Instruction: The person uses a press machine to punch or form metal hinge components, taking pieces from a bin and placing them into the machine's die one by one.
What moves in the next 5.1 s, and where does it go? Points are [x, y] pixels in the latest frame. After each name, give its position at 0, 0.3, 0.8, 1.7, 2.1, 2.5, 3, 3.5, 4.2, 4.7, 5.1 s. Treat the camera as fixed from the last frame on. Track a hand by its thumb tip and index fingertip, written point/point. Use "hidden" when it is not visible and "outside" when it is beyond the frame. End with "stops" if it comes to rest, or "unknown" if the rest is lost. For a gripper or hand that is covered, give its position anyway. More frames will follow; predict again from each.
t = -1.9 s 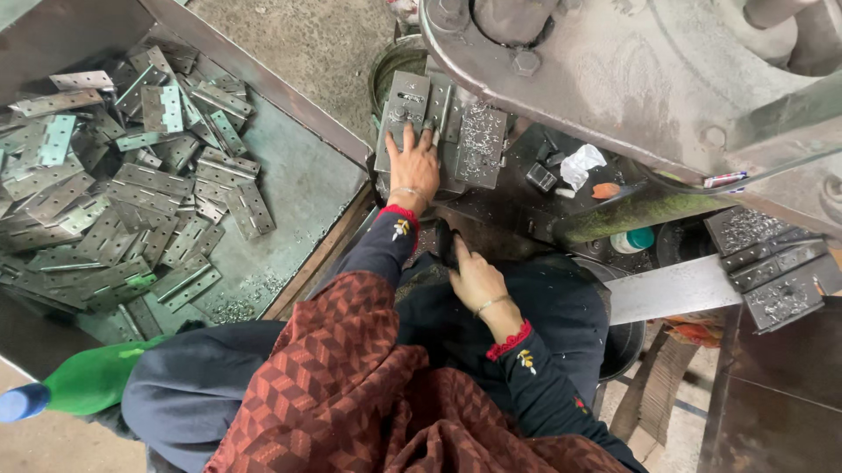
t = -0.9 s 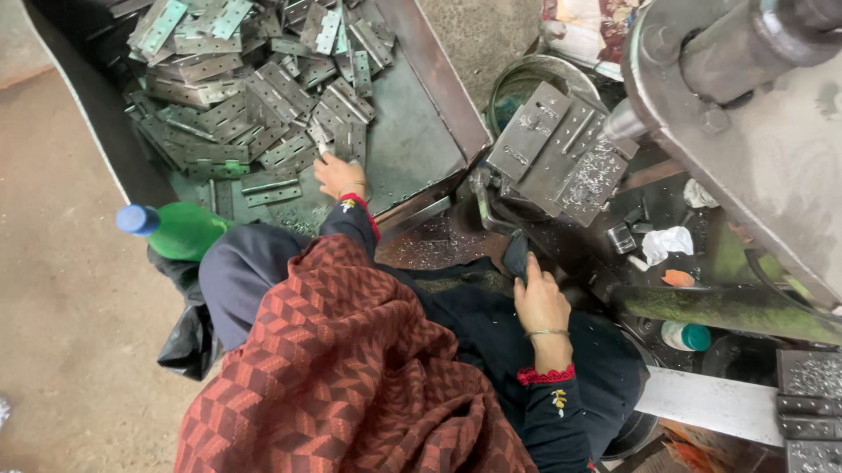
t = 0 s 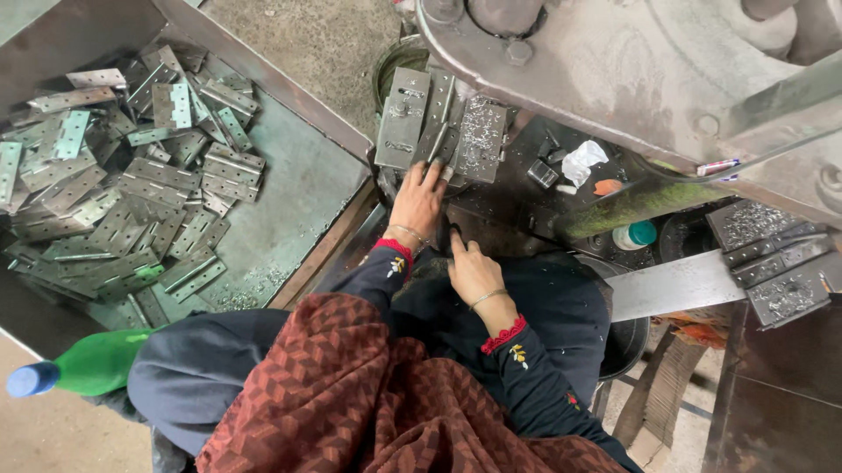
steel hinge: [437, 147] [441, 142] [444, 134] [444, 122] [449, 123] [450, 118] [448, 119] [450, 101] [438, 165] [434, 171] [454, 143]
left hand: [434, 192]/[443, 169] [439, 179]/[435, 154] [436, 166]/[432, 161] [437, 168]/[431, 158] [438, 156]/[437, 142] [437, 150]/[438, 136] [436, 155]/[437, 138] [439, 142]/[438, 126] [422, 200]/[424, 179] [409, 182]/[406, 171] [410, 159]/[408, 141]
right hand: [451, 264]/[455, 227] [453, 265]/[456, 227] [454, 261]/[456, 226] [444, 283]/[456, 243] [454, 272]/[462, 234] [452, 273]/[462, 235] [449, 281]/[462, 243] [445, 281]/[457, 243] [447, 267]/[457, 227] [460, 212]/[468, 193] [479, 164]/[485, 151]

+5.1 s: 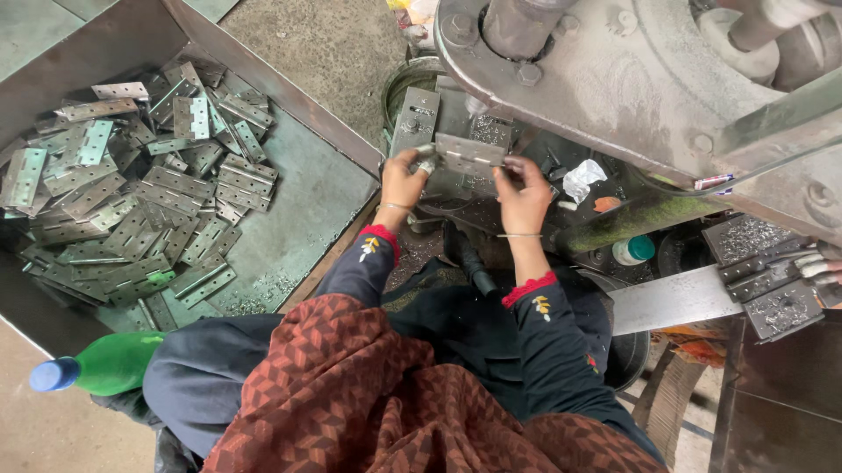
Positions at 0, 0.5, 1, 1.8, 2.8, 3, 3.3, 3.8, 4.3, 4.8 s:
black press lever handle: [454, 242] [463, 240] [455, 255] [458, 241] [458, 256] [457, 247] [456, 254] [455, 260] [463, 243] [460, 242]
steel hinge: [470, 154] [455, 162] [456, 149] [460, 142] [461, 126] [460, 119] stops
left hand: [426, 168]/[425, 151] [445, 192]/[443, 181] [450, 180]/[444, 171] [449, 171]/[447, 158] [449, 167]/[448, 149] [453, 163]/[451, 150] [453, 158]/[451, 143] [454, 156]/[453, 139] [318, 185]/[313, 171] [244, 220]/[239, 219]
right hand: [494, 173]/[501, 161] [463, 220]/[461, 198] [459, 290]/[470, 248] [464, 274]/[474, 237] [460, 282]/[473, 245] [463, 277]/[472, 241] [458, 279]/[471, 244] [455, 285]/[469, 251] [466, 261]/[472, 233] [466, 260]/[471, 232]

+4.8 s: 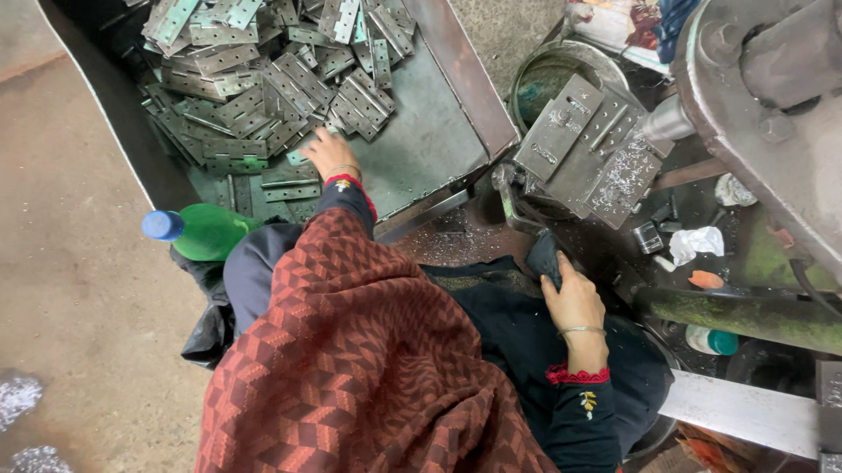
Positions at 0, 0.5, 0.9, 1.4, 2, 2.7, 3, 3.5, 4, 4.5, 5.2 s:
black press lever handle: [543, 256] [549, 262] [552, 263] [561, 258] [559, 259] [555, 260] [536, 270] [543, 265] [547, 254] [535, 269] [548, 253]
steel hinge: [608, 129] [608, 129] [608, 129] [608, 129] [608, 129] [613, 127] [613, 120] [616, 121] [617, 113] hidden hidden
steel hinge: [309, 148] [355, 181] [385, 199] [545, 152] [607, 186] [600, 166] [599, 159] [602, 161] [604, 154] [604, 157] [617, 138]
left hand: [337, 142]/[332, 138] [388, 165]/[392, 156] [374, 178]/[358, 156] [496, 155]/[520, 141] [557, 216]/[566, 200] [570, 203]/[564, 188] [569, 199]/[564, 187] [560, 185]/[561, 173] [555, 187]/[566, 167] [558, 185]/[567, 166] [574, 162]/[581, 147]
right hand: [543, 277]/[559, 252] [545, 282]/[562, 256] [543, 282]/[561, 257] [543, 280]/[562, 254] [541, 281]/[561, 254] [541, 285]/[561, 251] [517, 299]/[543, 266] [523, 295]/[549, 262] [529, 284]/[554, 250] [520, 298]/[550, 266] [532, 285]/[556, 256]

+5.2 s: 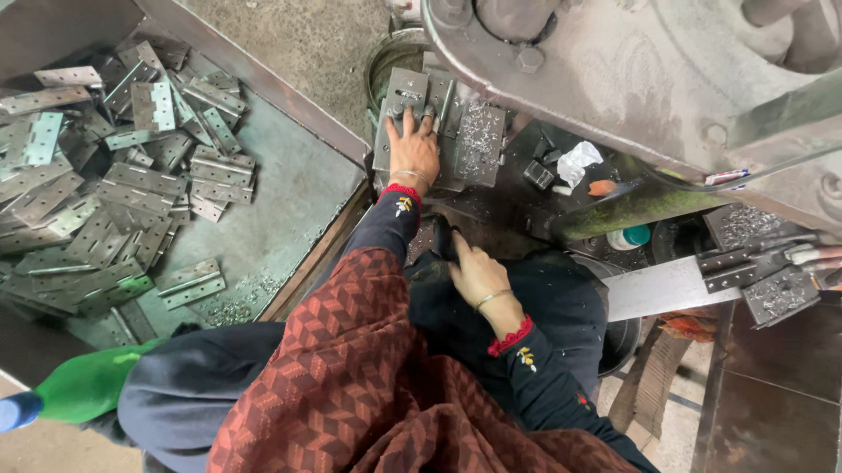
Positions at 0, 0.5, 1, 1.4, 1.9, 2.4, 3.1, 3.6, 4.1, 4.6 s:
black press lever handle: [443, 239] [441, 252] [444, 250] [448, 248] [439, 250] [443, 242] [442, 242] [444, 239] [445, 242] [439, 256]
steel hinge: [446, 108] [441, 100] [434, 169] [430, 182] [440, 152] [433, 153] [441, 132] [444, 118] [441, 112] [437, 101]
left hand: [432, 141]/[432, 123] [429, 136]/[430, 117] [413, 206]/[420, 181] [421, 203]/[422, 186] [411, 170]/[402, 147] [422, 186]/[420, 164] [428, 162]/[428, 143] [430, 147]/[429, 131] [431, 157]/[430, 135] [424, 154]/[424, 128]
right hand: [452, 270]/[459, 233] [444, 281]/[456, 239] [447, 275]/[455, 233] [449, 263]/[461, 231] [477, 179]/[485, 168] [446, 225]/[446, 206] [445, 273]/[457, 235] [447, 268]/[458, 232] [448, 275]/[459, 233] [443, 286]/[456, 245]

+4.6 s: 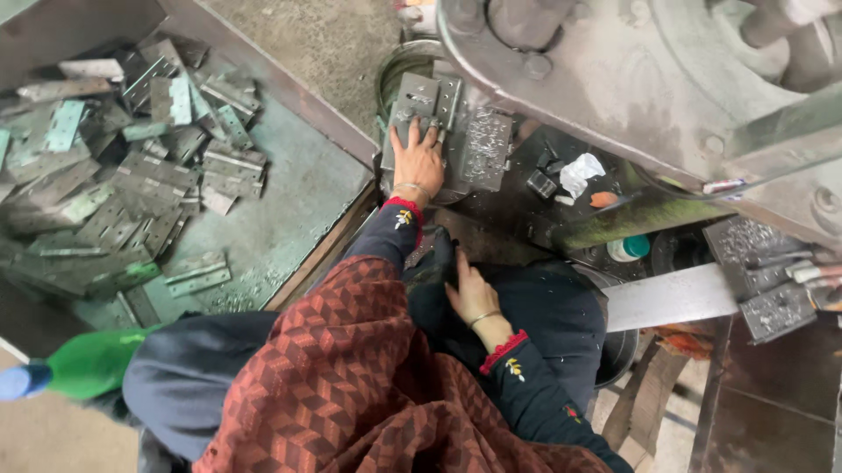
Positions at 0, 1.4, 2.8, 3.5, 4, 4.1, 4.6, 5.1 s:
black press lever handle: [445, 255] [448, 243] [447, 237] [445, 253] [442, 258] [442, 260] [441, 255] [447, 245]
steel hinge: [451, 106] [452, 106] [452, 106] [453, 96] [452, 89] [453, 92] [452, 85] hidden
steel hinge: [197, 275] [303, 212] [445, 149] [447, 143] [446, 140] [448, 141] [450, 132] [452, 123]
left hand: [436, 155]/[438, 131] [296, 222]/[262, 215] [437, 176]/[433, 166] [440, 161]/[436, 158] [441, 170]/[435, 165] [440, 173]/[434, 168] [439, 156]/[435, 150] [442, 142]/[438, 137]
right hand: [447, 284]/[462, 245] [455, 261]/[462, 233] [451, 259]/[461, 227] [446, 276]/[460, 241] [445, 289]/[455, 248] [444, 291]/[457, 249] [445, 286]/[456, 247] [453, 275]/[458, 237]

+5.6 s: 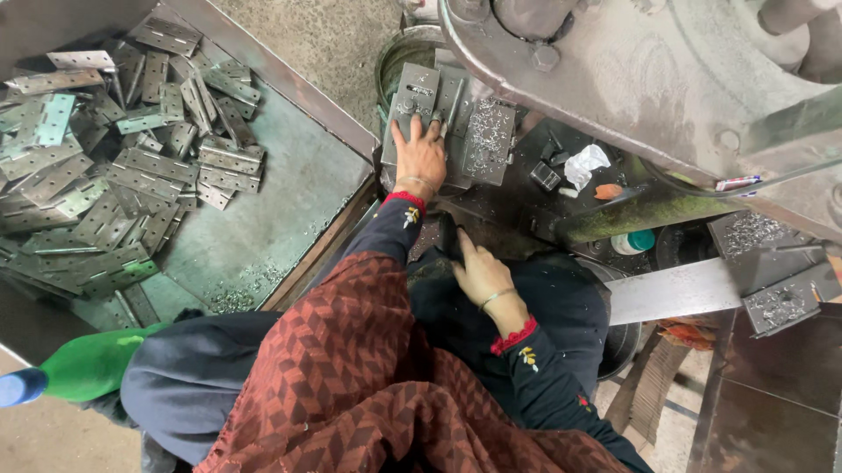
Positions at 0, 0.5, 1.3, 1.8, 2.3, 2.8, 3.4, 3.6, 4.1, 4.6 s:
steel hinge: [454, 105] [455, 95] [440, 163] [463, 163] [441, 148] [450, 134] [446, 133] [448, 134] [448, 134] [454, 123]
left hand: [439, 145]/[440, 130] [441, 138]/[442, 118] [422, 194]/[426, 173] [424, 172]/[426, 158] [432, 185]/[428, 169] [445, 164]/[438, 162] [444, 173]/[437, 166] [445, 175]/[439, 168] [444, 175]/[440, 169] [446, 158]/[441, 157]
right hand: [454, 269]/[463, 228] [447, 276]/[462, 237] [446, 269]/[459, 228] [482, 182]/[486, 172] [449, 193]/[443, 173] [452, 273]/[470, 234] [459, 269]/[467, 227] [453, 279]/[467, 237] [454, 281]/[465, 240] [457, 272]/[466, 231]

